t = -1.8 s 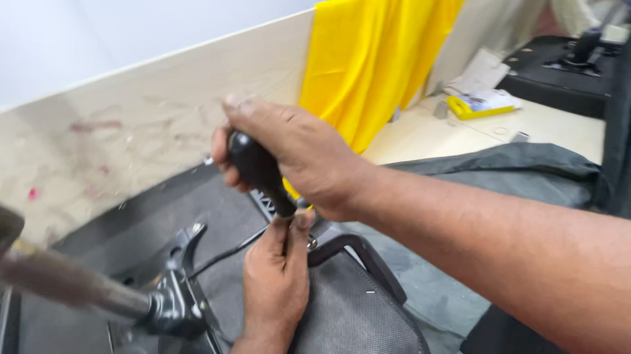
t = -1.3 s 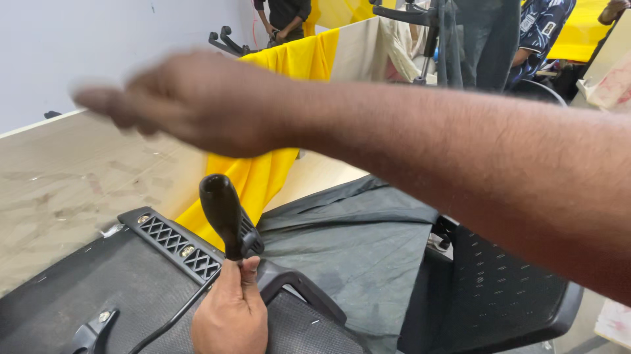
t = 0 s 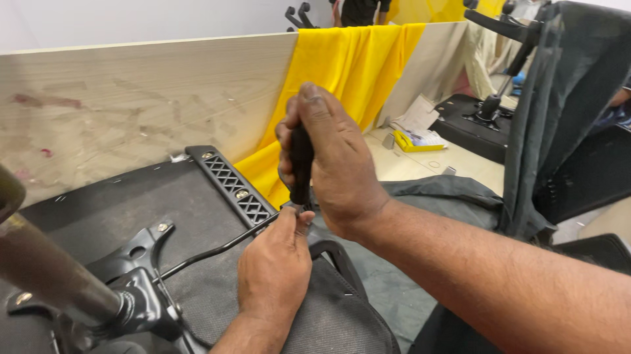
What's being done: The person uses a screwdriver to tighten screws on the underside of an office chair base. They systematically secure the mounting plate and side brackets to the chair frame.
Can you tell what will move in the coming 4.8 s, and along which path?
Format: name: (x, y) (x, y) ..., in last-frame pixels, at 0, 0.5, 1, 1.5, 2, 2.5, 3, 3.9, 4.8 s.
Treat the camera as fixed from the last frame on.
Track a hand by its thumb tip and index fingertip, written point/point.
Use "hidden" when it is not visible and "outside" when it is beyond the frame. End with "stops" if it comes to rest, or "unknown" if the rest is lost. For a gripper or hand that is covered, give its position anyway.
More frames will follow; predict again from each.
black-handled screwdriver: (301, 169) (307, 165) (312, 161) (309, 157) (308, 159) (312, 156) (310, 154) (322, 153) (307, 152)
left hand: (308, 216)/(298, 221) (309, 219)/(305, 219) (310, 221)/(301, 231) (306, 208)/(310, 216) (306, 215)/(310, 220) (303, 221)/(306, 220) (305, 221)/(309, 220) (308, 228)/(309, 224) (299, 237)/(303, 229)
right hand: (311, 89)/(293, 121) (323, 82)/(301, 114) (317, 75)/(305, 116) (303, 83)/(303, 126) (317, 82)/(300, 113) (290, 75)/(322, 124) (300, 88)/(307, 139) (311, 82)/(323, 129) (309, 78)/(299, 113)

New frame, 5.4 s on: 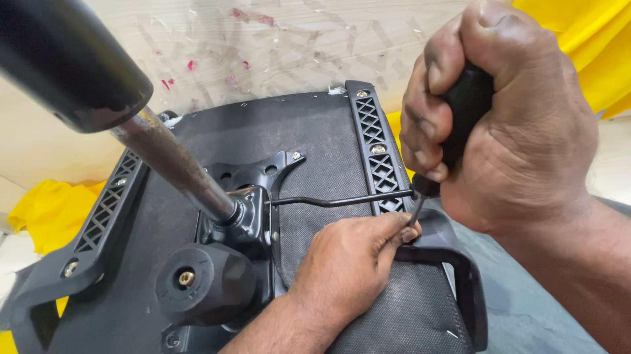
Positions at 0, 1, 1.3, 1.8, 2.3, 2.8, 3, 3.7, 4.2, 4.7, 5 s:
black-handled screwdriver: (454, 133) (423, 155) (450, 165) (470, 153) (409, 142) (425, 141) (418, 135) (442, 135) (420, 134) (419, 131) (412, 119)
left hand: (404, 238)/(408, 234) (406, 239)/(409, 231) (413, 247)/(411, 234) (404, 248)/(401, 231) (410, 241)/(397, 239) (418, 243)/(404, 242) (418, 237)/(404, 235) (409, 233)/(406, 233) (401, 231)/(405, 233) stops
right hand: (482, 16)/(444, 83) (478, 27)/(416, 81) (515, 16)/(467, 109) (549, 31)/(498, 71) (458, 29)/(407, 78) (428, 18)/(409, 96) (411, 18)/(396, 85) (486, 4)/(445, 44) (429, 43)/(415, 86) (432, 41)/(404, 109) (432, 39)/(397, 58)

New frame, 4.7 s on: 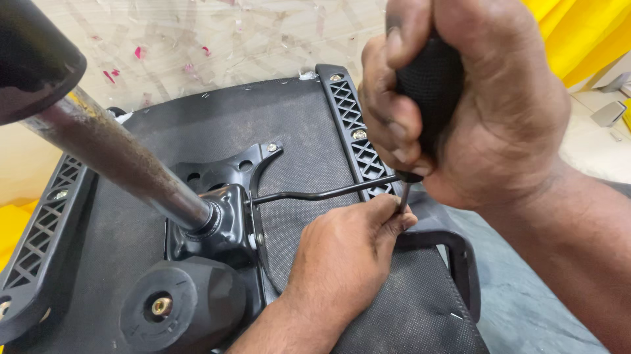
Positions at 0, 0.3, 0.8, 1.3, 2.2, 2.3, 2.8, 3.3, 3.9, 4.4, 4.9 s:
black-handled screwdriver: (428, 108) (418, 95) (462, 101) (458, 105) (467, 137) (472, 146) (414, 151) (395, 139) (447, 137) (422, 144) (433, 130)
left hand: (406, 213)/(402, 223) (404, 216)/(402, 219) (411, 226)/(399, 214) (426, 259)/(391, 214) (415, 233)/(409, 212) (413, 232)/(409, 220) (407, 234)/(384, 225) (402, 229)/(392, 221) (403, 241)/(389, 228) (396, 238)/(378, 222) (394, 241)/(381, 223)
right hand: outside/(421, 82) outside/(408, 24) outside/(485, 37) outside/(473, 59) outside/(506, 72) outside/(506, 80) (491, 0)/(411, 70) outside/(387, 39) outside/(455, 15) outside/(430, 39) outside/(457, 20)

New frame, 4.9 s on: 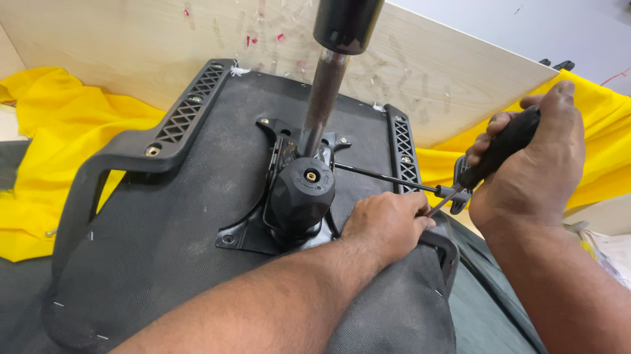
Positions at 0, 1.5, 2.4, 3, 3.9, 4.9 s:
left hand: (436, 223)/(425, 214) (435, 229)/(424, 222) (439, 230)/(429, 219) (445, 219)/(437, 208) stops
right hand: (568, 92)/(527, 107) (577, 107)/(529, 117) (579, 94)/(530, 116) (563, 101)/(521, 104) (573, 83)/(539, 110) (566, 99)/(542, 103)

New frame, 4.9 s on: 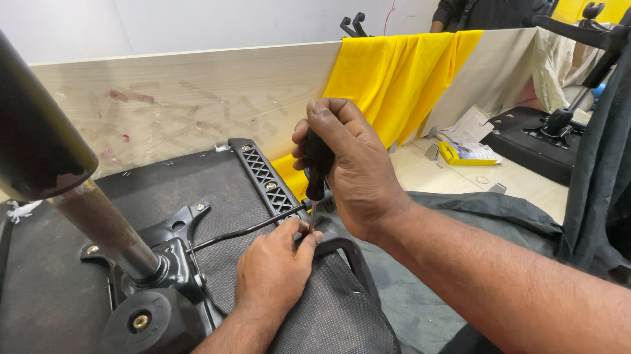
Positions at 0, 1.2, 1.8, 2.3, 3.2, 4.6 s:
black-handled screwdriver: (317, 167) (314, 170) (311, 167) (304, 176) (324, 163) (324, 160)
right hand: (319, 108)/(309, 115) (321, 103)/(295, 121) (319, 99)/(299, 117) (302, 113)/(283, 123) (325, 98)/(311, 129) (324, 96)/(312, 133)

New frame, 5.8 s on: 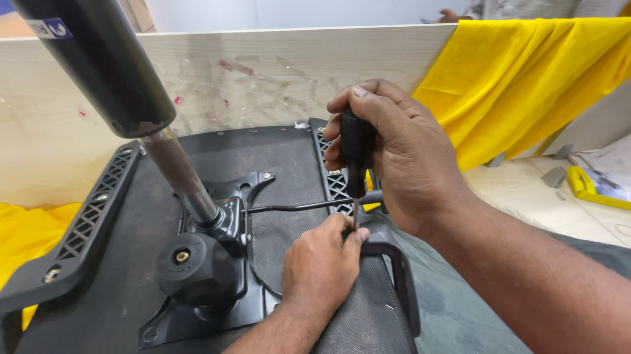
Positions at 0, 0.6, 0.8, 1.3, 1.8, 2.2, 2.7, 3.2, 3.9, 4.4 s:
black-handled screwdriver: (357, 157) (367, 155) (370, 156) (366, 157) (379, 168) (372, 169) (358, 165) (361, 171) (352, 166) (360, 160)
right hand: (361, 92)/(339, 110) (377, 75)/(360, 105) (379, 76)/(364, 106) (362, 78)/(349, 114) (404, 86)/(369, 120) (388, 91)/(361, 121) (374, 96)/(342, 120) (367, 103)/(347, 127) (348, 101)/(335, 113) (372, 94)/(343, 109)

